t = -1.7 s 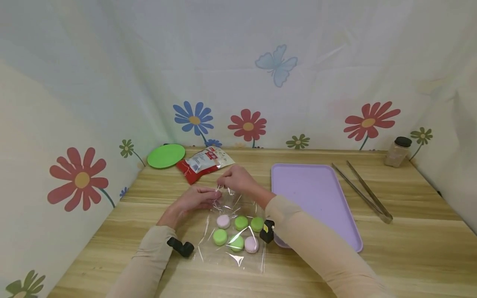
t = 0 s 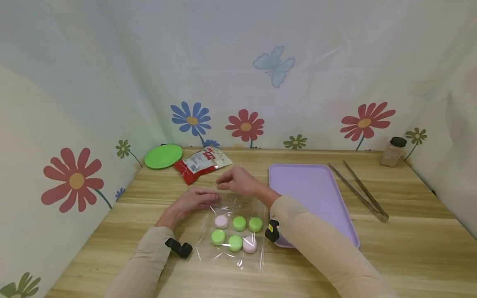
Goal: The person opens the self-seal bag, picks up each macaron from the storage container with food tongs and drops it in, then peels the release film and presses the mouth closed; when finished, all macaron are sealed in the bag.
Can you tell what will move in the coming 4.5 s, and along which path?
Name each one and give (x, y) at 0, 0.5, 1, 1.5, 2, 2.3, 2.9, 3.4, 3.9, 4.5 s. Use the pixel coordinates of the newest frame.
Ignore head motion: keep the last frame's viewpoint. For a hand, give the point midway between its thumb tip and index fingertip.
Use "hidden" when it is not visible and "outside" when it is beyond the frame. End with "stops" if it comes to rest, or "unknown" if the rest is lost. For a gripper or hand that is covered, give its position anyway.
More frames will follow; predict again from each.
thin release film strip: hidden hidden hidden hidden hidden hidden (302, 187) (302, 183) (312, 178) (312, 178)
left hand: (214, 195) (214, 194) (215, 194) (214, 197) (214, 196) (214, 195) (213, 195) (213, 195) (210, 193) (204, 192)
right hand: (213, 184) (213, 184) (212, 185) (223, 172) (302, 141) (298, 177) (302, 186) (301, 178) (260, 180) (245, 186)

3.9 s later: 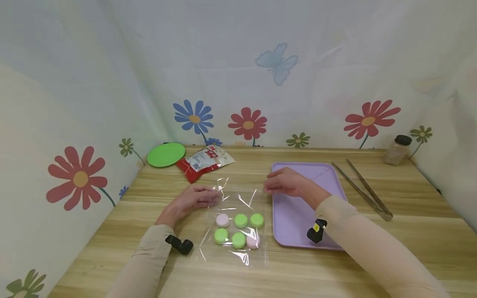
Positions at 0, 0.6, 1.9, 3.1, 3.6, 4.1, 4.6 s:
left hand: (212, 192) (206, 190) (207, 184) stops
right hand: (262, 178) (248, 185) (252, 181) (251, 183) stops

